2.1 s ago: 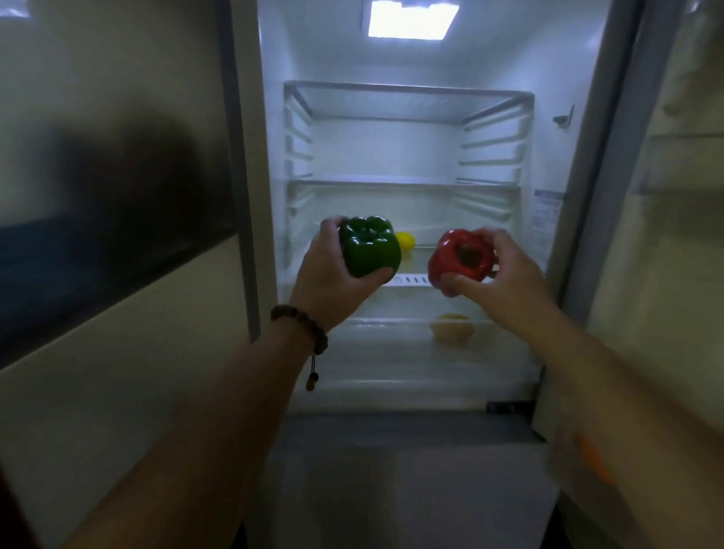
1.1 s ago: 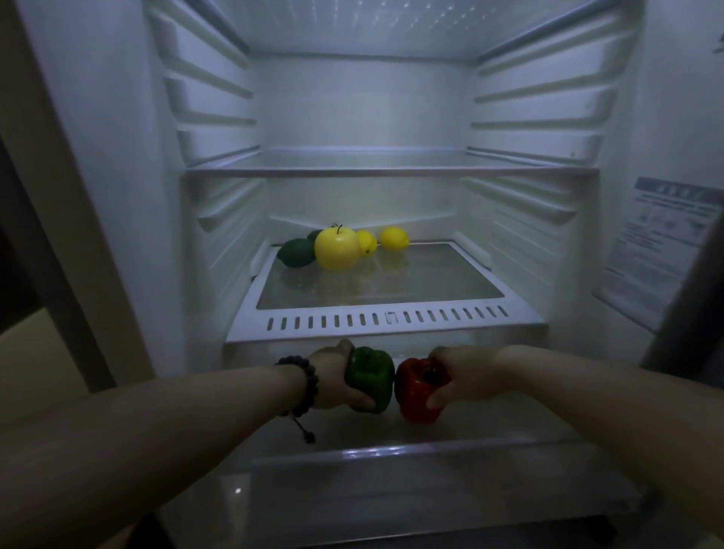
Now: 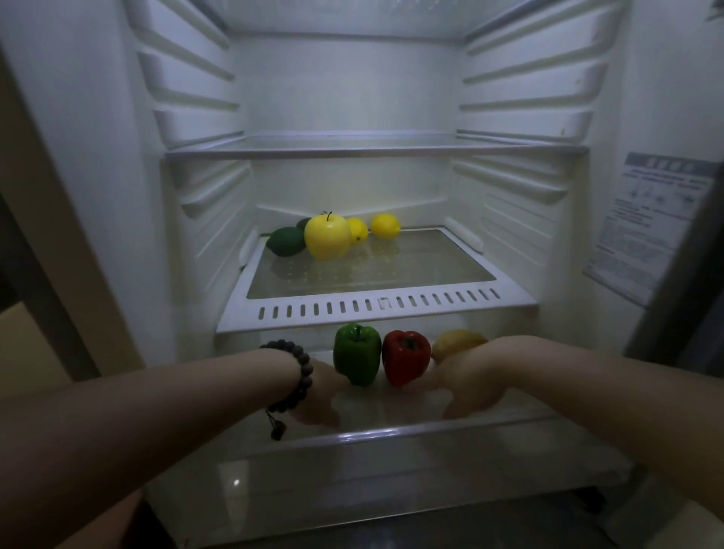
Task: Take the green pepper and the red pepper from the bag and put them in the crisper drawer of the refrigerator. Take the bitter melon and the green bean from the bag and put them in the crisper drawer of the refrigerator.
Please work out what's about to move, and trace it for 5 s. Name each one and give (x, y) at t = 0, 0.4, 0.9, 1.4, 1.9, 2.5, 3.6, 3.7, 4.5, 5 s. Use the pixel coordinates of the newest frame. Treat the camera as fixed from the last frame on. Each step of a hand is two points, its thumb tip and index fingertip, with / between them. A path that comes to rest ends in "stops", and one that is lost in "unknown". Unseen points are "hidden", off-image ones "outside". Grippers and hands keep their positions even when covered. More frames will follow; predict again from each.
left hand: (339, 413)/(341, 381) (347, 407)/(359, 362) (427, 354)/(405, 334) outside unknown
right hand: (445, 412)/(408, 383) (447, 407)/(408, 363) (434, 350)/(425, 336) outside unknown

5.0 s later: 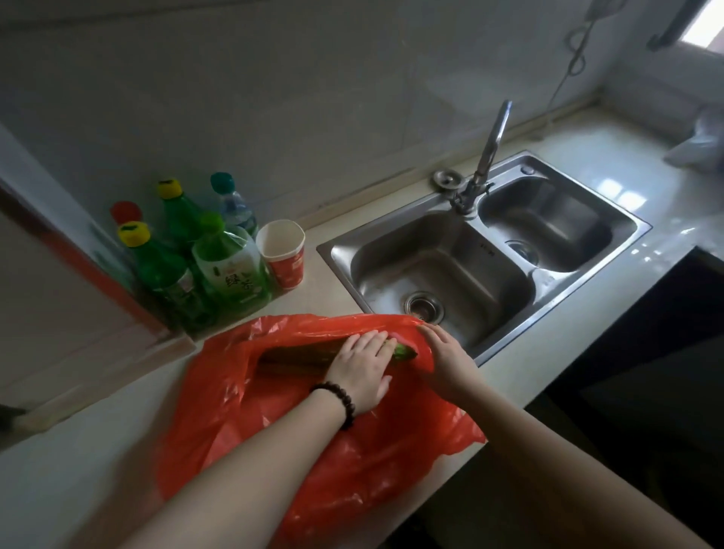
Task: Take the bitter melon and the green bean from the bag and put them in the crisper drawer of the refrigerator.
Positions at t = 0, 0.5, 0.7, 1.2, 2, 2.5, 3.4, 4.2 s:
bitter melon: (334, 353) (338, 337) (317, 311) (187, 329) (137, 394) (134, 393) hidden hidden
green bean: (312, 373) (312, 373) (312, 373) (312, 373) (261, 373) (259, 354) outside hidden
left hand: (393, 370)/(394, 329) (375, 342)/(375, 304) (341, 316)/(331, 289) (215, 311)/(189, 295) (132, 369)/(112, 362) (123, 370)/(103, 364) unknown
right hand: (411, 358)/(417, 320) (428, 362)/(422, 324) (414, 353)/(415, 316) (333, 356)/(313, 330) (292, 361)/(284, 364) (293, 361)/(289, 354) outside unknown

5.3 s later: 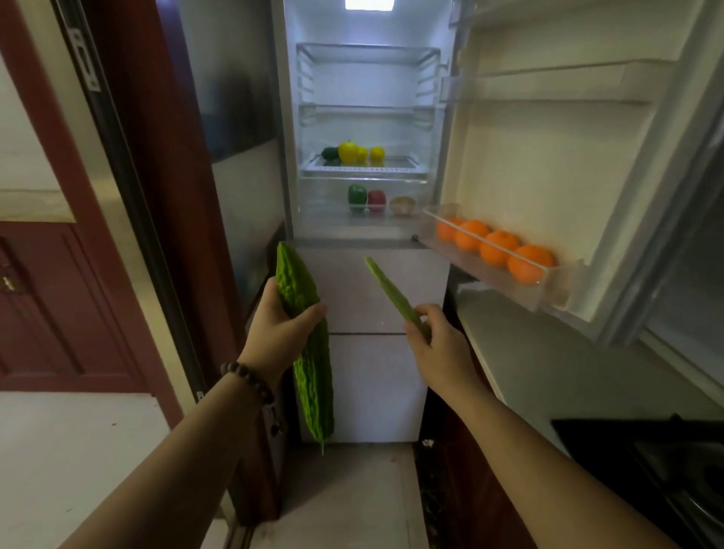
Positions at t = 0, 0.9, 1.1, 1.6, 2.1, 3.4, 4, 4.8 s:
bitter melon: (309, 343) (317, 202) (313, 192) (304, 181) (336, 110) (364, 202) stops
green bean: (396, 297) (355, 149) (350, 159) (345, 200) (347, 193) hidden hidden hidden
clear plastic crisper drawer: (360, 214) (360, 214) (360, 214) (360, 214) (360, 214) (354, 205) (364, 199) (364, 198)
left hand: (324, 302)/(309, 280) (317, 155)/(306, 135) (320, 149)/(316, 137) (323, 131)/(318, 130) (343, 102)/(342, 89) (373, 195)/(374, 195) (359, 152)/(351, 140) (355, 194)/(314, 184)
right hand: (407, 320)/(409, 316) (377, 158)/(376, 155) (367, 166)/(367, 164) (360, 199)/(356, 199) (357, 172)/(355, 171) (382, 181)/(382, 180) (381, 189)/(384, 178) (373, 196)/(407, 179)

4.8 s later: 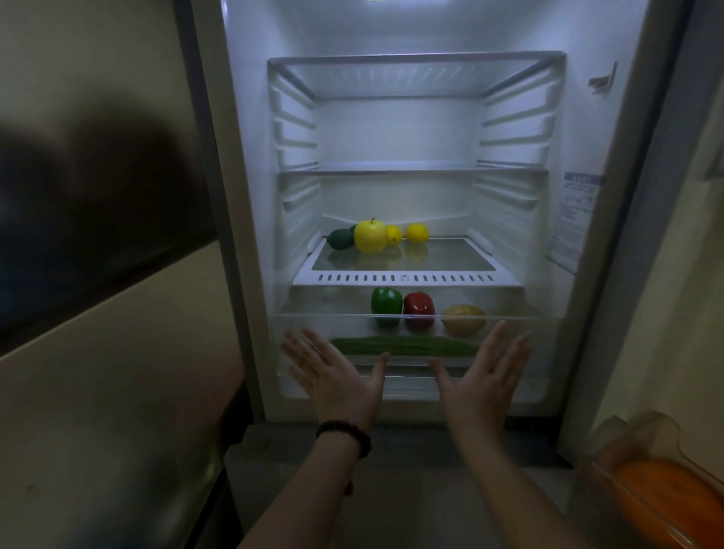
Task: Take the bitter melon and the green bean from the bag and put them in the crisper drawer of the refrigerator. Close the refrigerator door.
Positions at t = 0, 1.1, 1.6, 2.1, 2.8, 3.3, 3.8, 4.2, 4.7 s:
clear plastic crisper drawer: (407, 353) (397, 333) (393, 349) (393, 349) (393, 349) (393, 349) (393, 349) (393, 349) hidden
refrigerator door: (673, 306) (673, 306) (673, 306) (673, 306) (673, 306) outside hidden outside (493, 209)
left hand: (389, 351)/(301, 331) (365, 321)/(321, 297) (379, 377)/(353, 331) outside unknown
right hand: (428, 355)/(506, 323) (431, 329)/(474, 295) (433, 390)/(466, 341) outside unknown

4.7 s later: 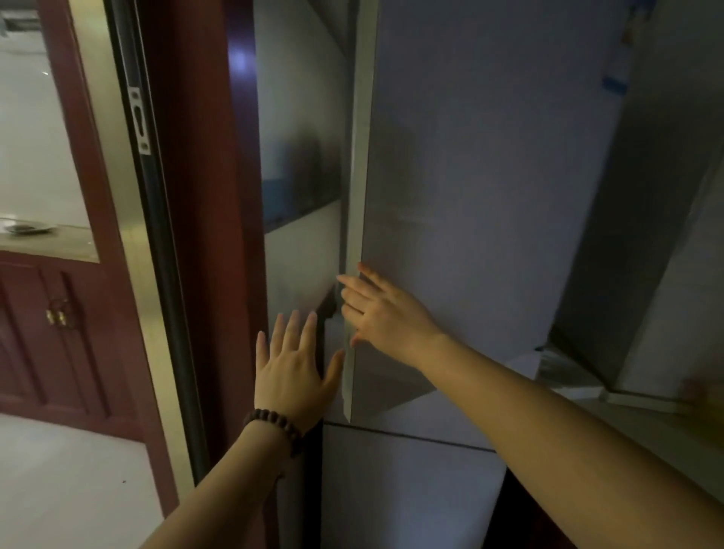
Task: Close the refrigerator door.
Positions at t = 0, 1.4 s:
refrigerator door: (481, 192) (460, 191)
left hand: (343, 347)/(312, 307) (338, 293)/(317, 270)
right hand: (359, 338)/(356, 306) (351, 277)/(343, 246)

